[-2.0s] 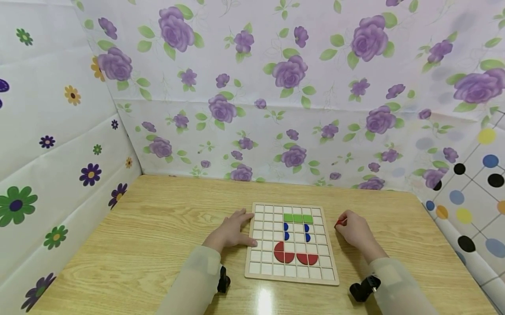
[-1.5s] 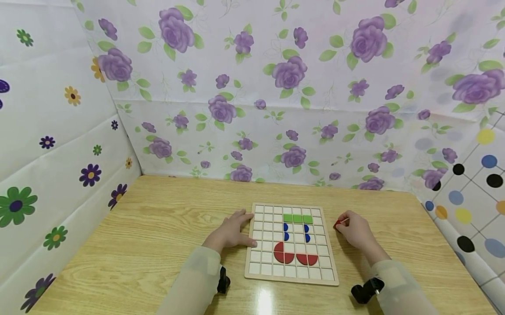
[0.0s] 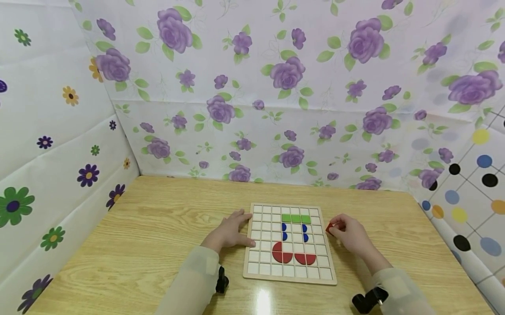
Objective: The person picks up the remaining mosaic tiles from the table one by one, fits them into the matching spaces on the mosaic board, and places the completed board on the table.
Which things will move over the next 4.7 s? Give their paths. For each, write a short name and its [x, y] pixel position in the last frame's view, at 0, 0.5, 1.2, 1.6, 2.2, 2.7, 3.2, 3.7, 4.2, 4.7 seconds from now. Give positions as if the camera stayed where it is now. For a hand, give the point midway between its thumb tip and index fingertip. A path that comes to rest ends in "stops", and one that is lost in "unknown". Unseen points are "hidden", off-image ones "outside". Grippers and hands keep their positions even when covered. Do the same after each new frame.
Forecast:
red quarter-circle tile: [331, 226] [327, 229] [321, 231] [318, 232] [314, 234] [308, 238] [303, 239] [299, 242] [293, 244] [290, 245]
right hand: [325, 224] [322, 225] [316, 228] [313, 228] [308, 230] [304, 233] [298, 236] [294, 237] [289, 239] [285, 241]

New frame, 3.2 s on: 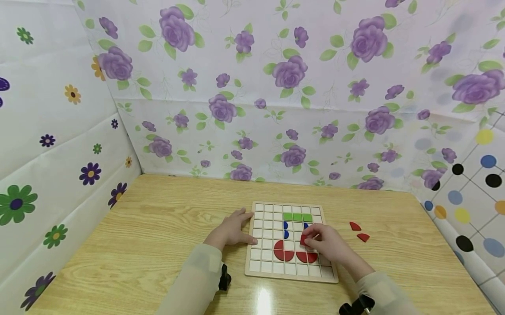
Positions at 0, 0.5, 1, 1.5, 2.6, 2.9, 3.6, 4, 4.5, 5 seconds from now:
red quarter-circle tile: [305, 239] [301, 241] [295, 243] [291, 245] stops
right hand: [300, 236] [296, 237] [291, 239] [286, 240] [283, 235] [285, 235] [298, 231] [308, 229] [307, 236] [316, 227]

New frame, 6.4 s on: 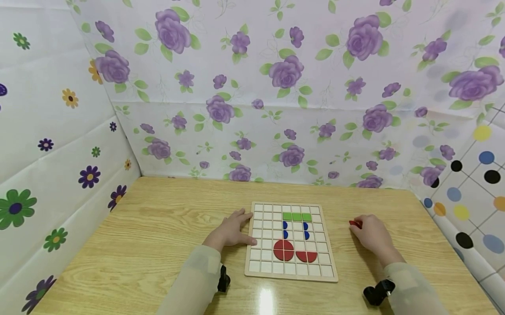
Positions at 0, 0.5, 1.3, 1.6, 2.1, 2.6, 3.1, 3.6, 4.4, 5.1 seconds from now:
red quarter-circle tile: [353, 223] [353, 224] [348, 223] [345, 223] [338, 224] [332, 226] [329, 228] [324, 231] [319, 234] [314, 238]
right hand: [347, 222] [347, 224] [340, 221] [336, 221] [330, 221] [325, 223] [321, 224] [319, 225] [314, 228] [309, 233]

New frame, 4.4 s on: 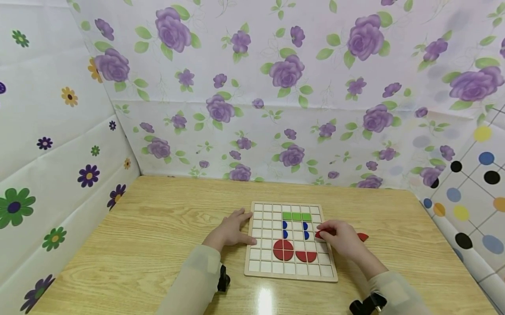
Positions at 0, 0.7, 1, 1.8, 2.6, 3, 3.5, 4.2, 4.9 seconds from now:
red quarter-circle tile: [319, 234] [313, 238] [311, 240] [304, 244] stops
right hand: [314, 228] [309, 233] [306, 234] [300, 238] [296, 240] [299, 241] [303, 238] [309, 236] [316, 234]

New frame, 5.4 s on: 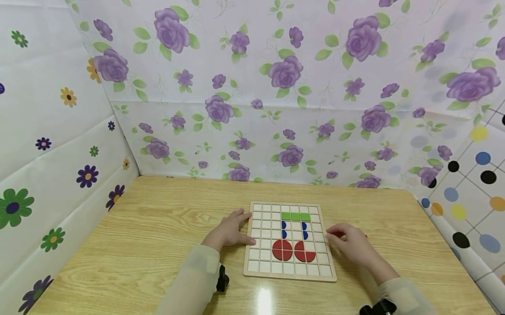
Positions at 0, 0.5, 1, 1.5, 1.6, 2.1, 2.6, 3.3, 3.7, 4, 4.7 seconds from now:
right hand: [322, 231] [330, 229] [339, 227] [356, 226] [359, 226] [356, 229] [352, 235] [356, 236] [357, 232] [357, 232] [348, 230]

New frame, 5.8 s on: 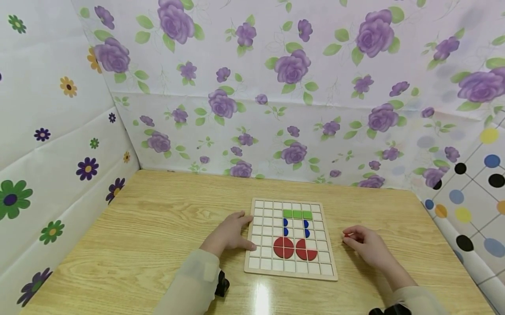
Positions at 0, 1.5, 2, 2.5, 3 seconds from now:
red quarter-circle tile: [349, 234] [329, 236] [325, 239] [318, 240] [313, 243]
right hand: [337, 233] [320, 234] [318, 233] [312, 235] [307, 238]

